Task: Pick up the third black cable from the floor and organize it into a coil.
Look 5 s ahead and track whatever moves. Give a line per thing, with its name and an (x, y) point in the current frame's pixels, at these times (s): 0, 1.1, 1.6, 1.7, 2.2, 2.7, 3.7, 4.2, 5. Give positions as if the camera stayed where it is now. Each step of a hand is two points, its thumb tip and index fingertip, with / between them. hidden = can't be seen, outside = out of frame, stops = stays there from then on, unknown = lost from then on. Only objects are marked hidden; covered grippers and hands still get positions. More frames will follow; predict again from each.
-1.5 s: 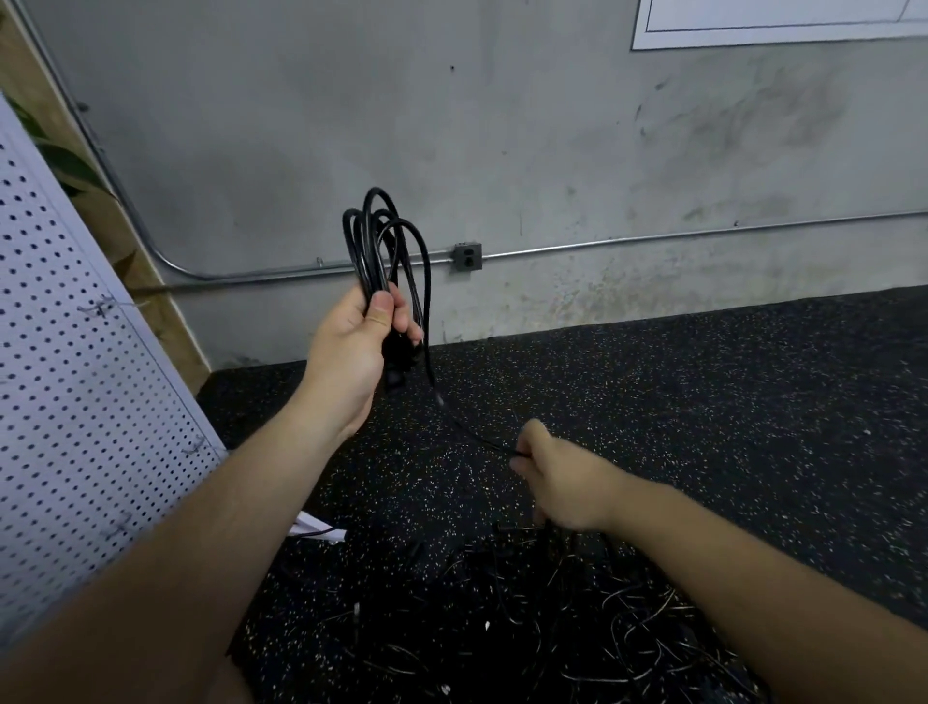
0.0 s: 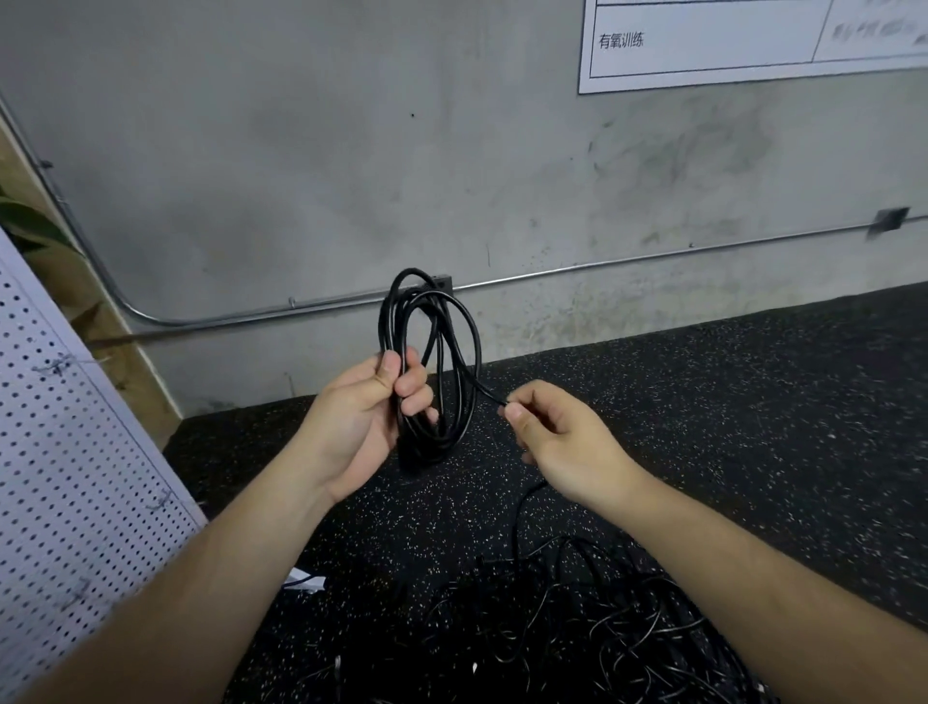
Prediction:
black power cable: (429, 363) (427, 354) (407, 342) (405, 342) (424, 346) (471, 391) (459, 384) (474, 387) (489, 429)
left hand: (404, 353)/(418, 361) (390, 329)/(414, 346) (368, 321)/(393, 339) (371, 324)/(395, 340) (422, 348)/(440, 375) (441, 360)/(464, 388) (408, 354)/(427, 368) (425, 362)/(446, 375) (463, 363)/(463, 412)
right hand: (508, 406)/(504, 422) (491, 404)/(495, 415) (495, 461)/(499, 469) (486, 469)/(496, 480) (465, 450)/(447, 454) (486, 371)/(511, 379) (477, 363)/(485, 347) (502, 342)/(505, 365) (520, 322)/(521, 370)

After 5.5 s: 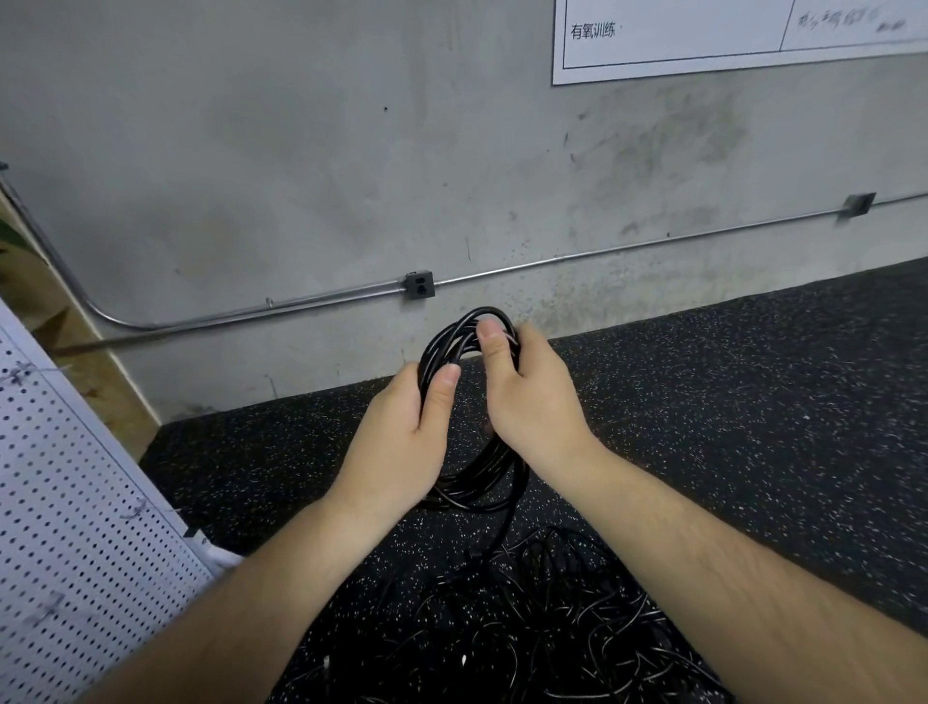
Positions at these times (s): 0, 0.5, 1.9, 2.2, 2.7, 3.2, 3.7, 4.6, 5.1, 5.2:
black power cable: (468, 409) (462, 394) (339, 365) (399, 398) (345, 353) (372, 376) (403, 368) (400, 408) (417, 422) (425, 440)
left hand: (455, 365)/(445, 405) (448, 376)/(440, 398) (342, 340)/(356, 365) (403, 365)/(421, 386) (288, 305)/(302, 313) (351, 330)/(353, 344) (428, 385)/(435, 360) (400, 381)/(395, 387) (413, 373)/(399, 399) (429, 392)/(405, 416)
right hand: (487, 320)/(492, 361) (477, 304)/(464, 354) (419, 448)/(387, 439) (428, 376)/(461, 371) (507, 403)/(513, 423) (442, 425)/(452, 447) (425, 441)/(426, 452) (479, 373)/(483, 389) (444, 401)/(452, 346) (438, 437)/(445, 348)

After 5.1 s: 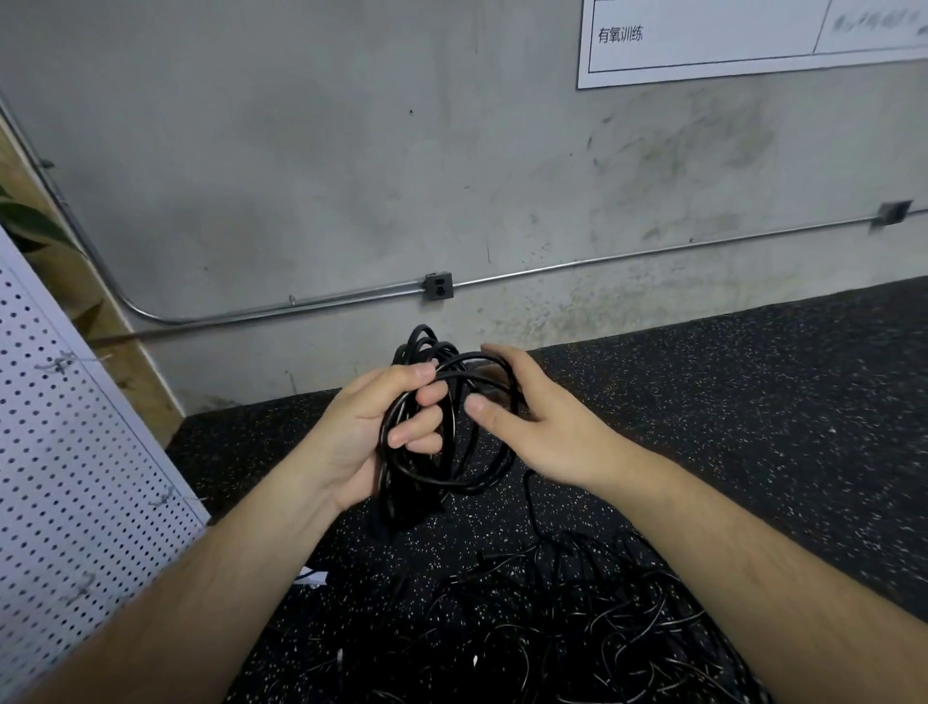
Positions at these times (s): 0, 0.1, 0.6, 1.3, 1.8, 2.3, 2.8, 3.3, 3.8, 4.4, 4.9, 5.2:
black power cable: (442, 421) (450, 438) (483, 419) (521, 446) (496, 428) (485, 432) (469, 495) (439, 403) (335, 347) (433, 383) (409, 361) (397, 360)
left hand: (441, 372)/(426, 397) (456, 391)/(432, 414) (492, 445)/(494, 428) (496, 470)/(497, 446) (462, 421)/(456, 401) (425, 454)/(456, 432) (509, 477)/(497, 465) (419, 341)/(404, 395) (298, 298)/(306, 342) (430, 353)/(433, 386) (377, 321)/(374, 354) (364, 318)/(371, 347)
right hand: (469, 401)/(477, 347) (462, 436)/(470, 349) (503, 366)/(504, 381) (554, 389)/(541, 364) (533, 401)/(522, 399) (547, 410)/(524, 416) (494, 432)/(485, 443) (515, 355)/(492, 396) (495, 454)/(508, 461) (418, 428)/(480, 424) (532, 356)/(537, 371) (517, 383)/(498, 403)

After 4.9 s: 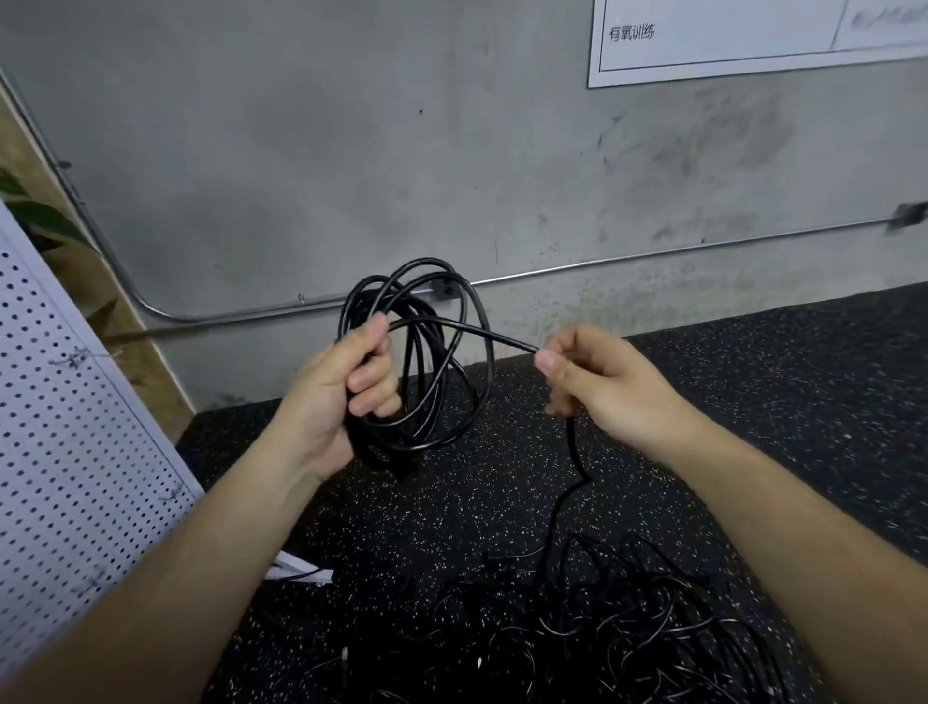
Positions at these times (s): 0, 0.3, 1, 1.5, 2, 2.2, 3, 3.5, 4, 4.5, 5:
black power cable: (415, 360) (403, 359) (451, 404) (467, 423) (456, 418) (459, 409) (378, 341) (402, 365) (473, 417) (411, 377) (444, 417)
left hand: (384, 320)/(380, 352) (371, 317)/(377, 346) (386, 321)/(425, 387) (430, 348)/(458, 383) (427, 363)/(441, 368) (448, 377)/(442, 355) (337, 311)/(343, 317) (392, 339)/(369, 318) (476, 375)/(470, 379) (401, 339)/(384, 356) (419, 412)/(435, 371)
right hand: (539, 357)/(543, 372) (524, 384)/(505, 403) (527, 320)/(491, 328) (525, 320)/(474, 372) (481, 351)/(460, 340) (474, 350)/(451, 345) (502, 418)/(511, 426) (479, 465)/(444, 454) (456, 414)/(518, 407) (556, 396)/(556, 422) (536, 342)/(519, 343)

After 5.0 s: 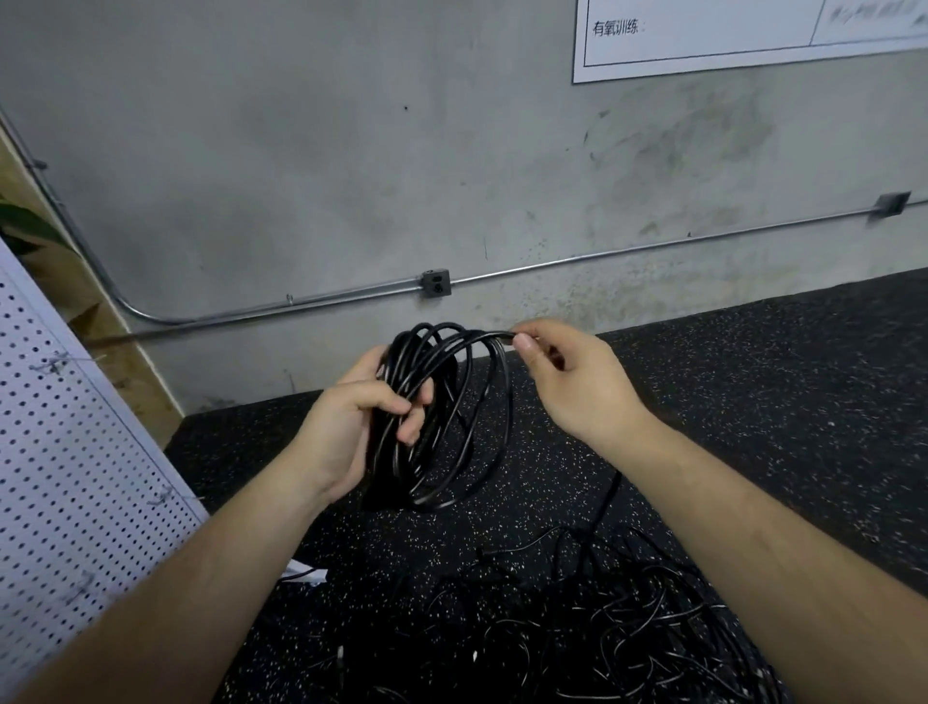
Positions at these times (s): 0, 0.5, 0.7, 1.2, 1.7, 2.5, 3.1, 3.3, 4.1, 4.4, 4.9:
black power cable: (432, 414) (390, 372) (387, 375) (388, 368) (453, 418) (424, 392) (407, 375) (388, 374) (422, 391) (448, 429) (472, 490)
left hand: (406, 408)/(422, 368) (353, 315)/(351, 339) (349, 320)/(346, 343) (372, 328)/(352, 312) (452, 367)/(452, 356) (409, 347)/(406, 385) (394, 338)/(389, 352) (371, 331)/(364, 342) (422, 356)/(411, 345) (461, 383)/(465, 375) (482, 505)/(496, 450)
right hand: (521, 337)/(505, 338) (505, 421)/(506, 435) (483, 450)/(484, 463) (462, 473)/(428, 469) (421, 467)/(475, 408) (519, 335)/(514, 342) (491, 403)/(496, 411) (494, 438)/(484, 459) (467, 511)/(478, 520) (425, 465)/(473, 386) (480, 519)/(461, 412)

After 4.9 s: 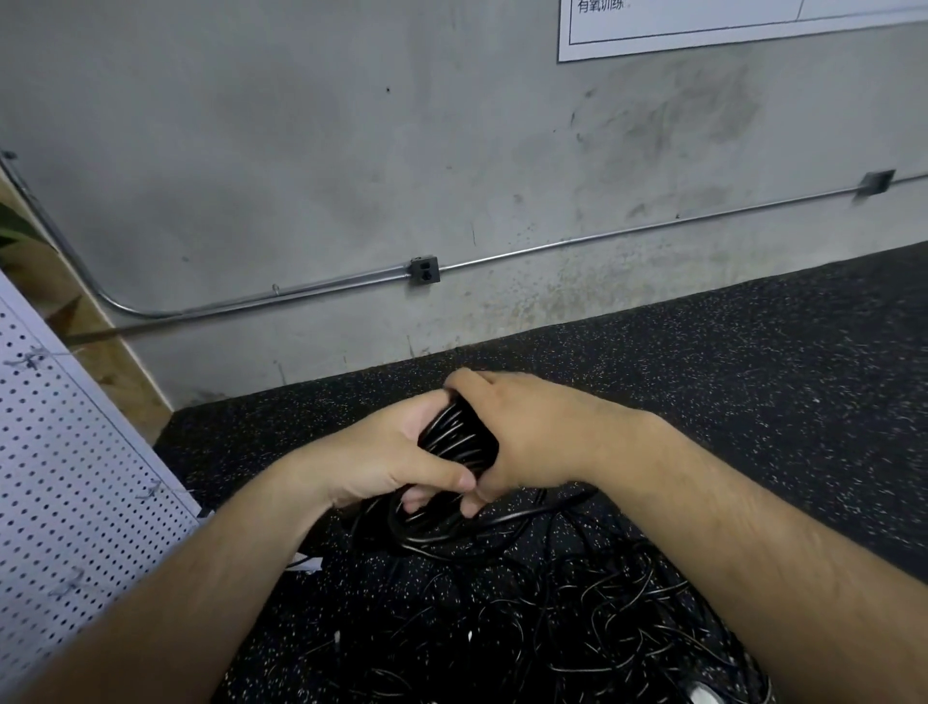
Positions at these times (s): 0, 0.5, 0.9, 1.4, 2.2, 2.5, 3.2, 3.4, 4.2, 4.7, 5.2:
black power cable: (457, 472) (477, 450) (476, 454) (460, 486) (454, 418) (444, 420) (446, 422) (442, 416) (439, 415) (421, 398) (413, 404)
left hand: (466, 486)/(480, 432) (466, 427)/(458, 418) (462, 448)/(452, 410) (437, 458)/(440, 432) (438, 389)/(399, 313) (419, 369)/(403, 325) (427, 368)/(421, 312) (424, 358)/(413, 315) (438, 353)/(413, 303) (383, 327)/(380, 276) (412, 352)/(383, 310)
right hand: (465, 500)/(445, 396) (495, 412)/(491, 400) (472, 416)/(480, 412) (435, 478)/(454, 429) (471, 343)/(461, 323) (460, 369)/(449, 371) (471, 301)/(454, 296) (471, 308)/(444, 297) (446, 338)/(437, 318) (436, 311)/(429, 278) (430, 328)/(416, 290)

